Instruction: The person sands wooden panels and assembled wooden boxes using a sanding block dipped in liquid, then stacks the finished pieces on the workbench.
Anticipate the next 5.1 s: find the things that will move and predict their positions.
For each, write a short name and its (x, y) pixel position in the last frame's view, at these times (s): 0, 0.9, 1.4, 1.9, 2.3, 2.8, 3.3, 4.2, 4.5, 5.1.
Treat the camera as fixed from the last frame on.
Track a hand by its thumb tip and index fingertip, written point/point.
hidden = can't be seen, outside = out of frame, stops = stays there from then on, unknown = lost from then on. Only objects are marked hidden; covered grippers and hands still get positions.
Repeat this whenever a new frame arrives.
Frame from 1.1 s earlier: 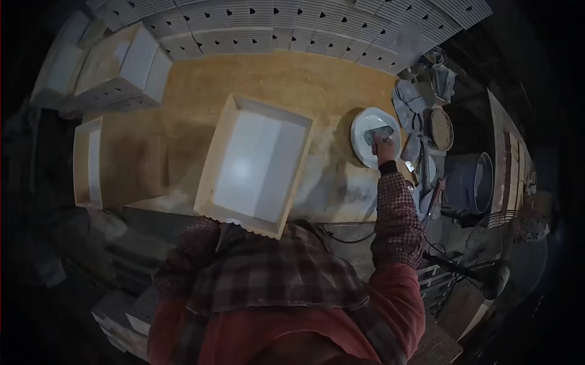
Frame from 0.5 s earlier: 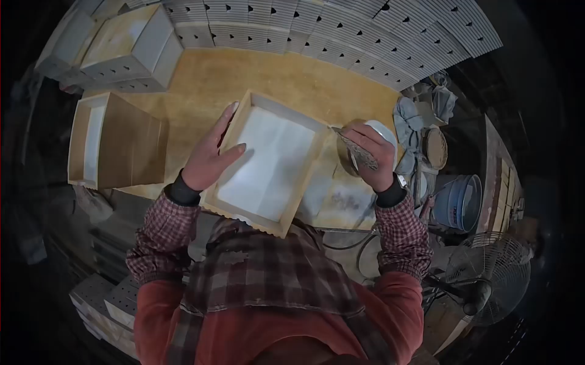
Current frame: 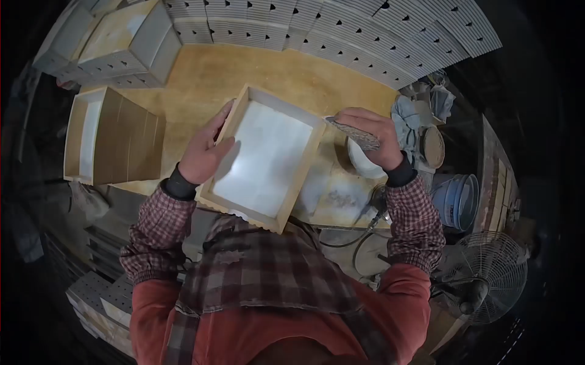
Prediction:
gray putty scraper: (356, 135) (367, 99) (272, 105) (266, 115) (272, 98) (304, 94) (277, 150) (225, 209) (226, 209) (322, 244)
left hand: (229, 140)/(230, 102) (233, 145)/(236, 107) (232, 146)/(230, 105) (228, 145)/(229, 104) (230, 143)/(230, 103) (232, 132)/(231, 84) (212, 140)/(201, 100) (208, 198)/(200, 181) (207, 198)/(200, 181) (203, 195)/(194, 183)
right hand: (351, 136)/(342, 121) (353, 104)/(351, 112) (277, 109)/(256, 89) (280, 110)/(259, 90) (283, 103)/(255, 88) (289, 99)/(286, 103) (260, 160)/(250, 151) (235, 208)/(208, 195) (236, 204)/(207, 196) (315, 246)/(300, 232)

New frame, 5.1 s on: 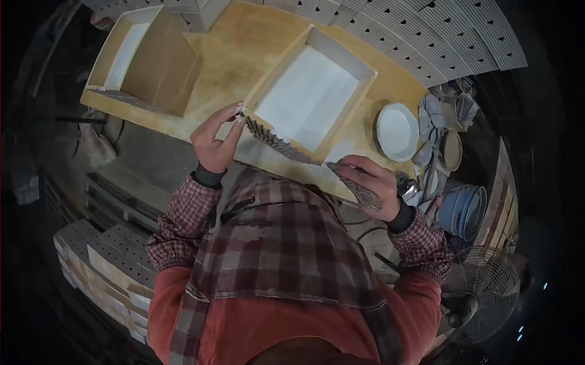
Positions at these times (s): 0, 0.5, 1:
gray putty scraper: (357, 188) (341, 193) (340, 204)
left hand: (240, 120)/(236, 104) (240, 122)/(235, 106) (285, 155)/(296, 131)
right hand: (348, 191)/(339, 169) (347, 192)/(334, 173) (339, 203)/(329, 182)

